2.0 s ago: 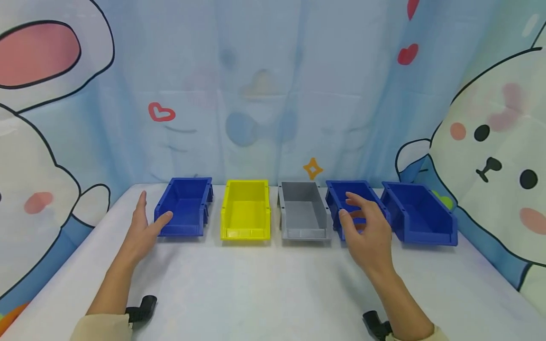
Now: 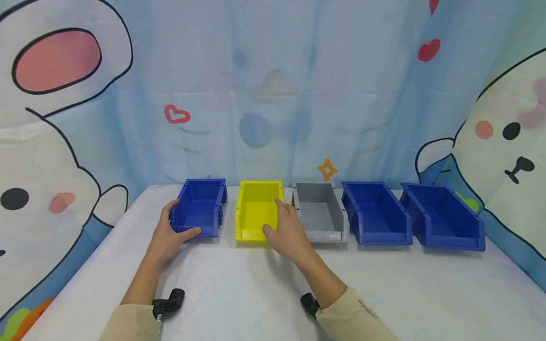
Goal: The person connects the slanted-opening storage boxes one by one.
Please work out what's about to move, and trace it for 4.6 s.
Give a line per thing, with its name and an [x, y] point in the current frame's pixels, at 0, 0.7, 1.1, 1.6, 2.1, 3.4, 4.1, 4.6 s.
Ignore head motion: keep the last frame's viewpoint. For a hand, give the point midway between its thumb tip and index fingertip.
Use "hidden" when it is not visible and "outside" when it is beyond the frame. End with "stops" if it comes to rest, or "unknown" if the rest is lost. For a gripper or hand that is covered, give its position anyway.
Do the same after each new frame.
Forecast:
blue storage box: [199, 207] [200, 210] [203, 211] [206, 212] stops
yellow storage box: [259, 211] [259, 210] [259, 208] [259, 203] stops
right hand: [288, 210] [297, 208] [298, 207] [298, 203] [298, 199] [297, 200] [287, 193] [257, 199]

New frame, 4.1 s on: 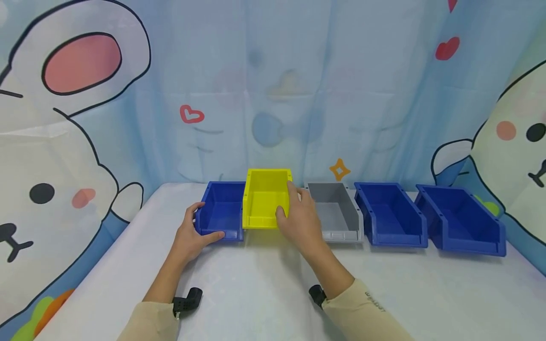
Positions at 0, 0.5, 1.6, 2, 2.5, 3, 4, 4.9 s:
yellow storage box: [268, 199] [269, 199] [269, 203] [270, 205] [269, 208] stops
right hand: [298, 193] [269, 199] [259, 205] [260, 209] [260, 211] [261, 216] [264, 212] [294, 217]

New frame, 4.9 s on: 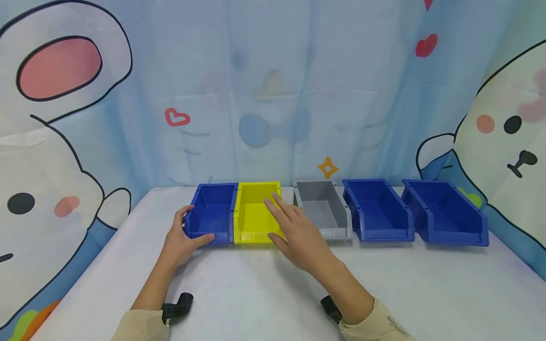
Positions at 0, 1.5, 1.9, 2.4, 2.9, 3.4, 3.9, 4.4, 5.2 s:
gray storage box: [322, 209] [322, 209] [322, 209] [320, 210] [319, 211] [318, 210] [320, 202] [315, 198] [313, 199]
right hand: [283, 216] [340, 203] [350, 202] [352, 205] [354, 209] [352, 209] [356, 203] [353, 201] [351, 201]

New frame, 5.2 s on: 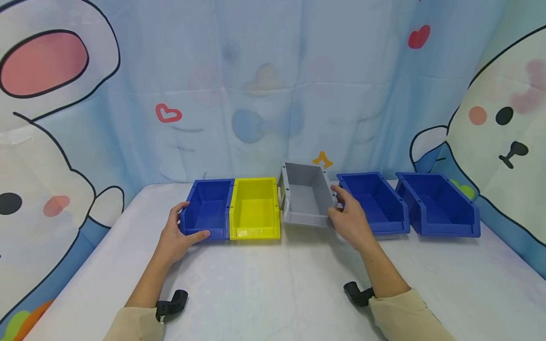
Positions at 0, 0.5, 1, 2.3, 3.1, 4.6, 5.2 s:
right hand: [345, 195] [345, 193] [344, 192] [323, 186] [298, 199] [297, 203] [297, 205]

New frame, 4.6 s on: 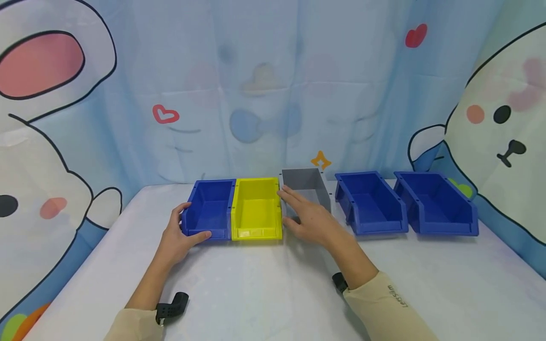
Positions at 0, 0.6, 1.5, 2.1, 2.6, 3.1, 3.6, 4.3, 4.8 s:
right hand: [295, 203] [295, 205] [296, 207] [296, 211] [296, 213] [296, 211] [303, 201] [328, 194] [342, 191]

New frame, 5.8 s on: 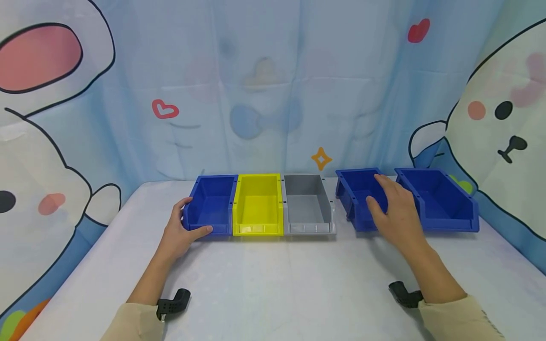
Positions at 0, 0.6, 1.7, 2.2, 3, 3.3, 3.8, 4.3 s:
blue storage box: [369, 200] [370, 200] [369, 199] [367, 191] [364, 189] stops
right hand: [384, 185] [401, 190] [410, 197] [410, 190] [408, 188] stops

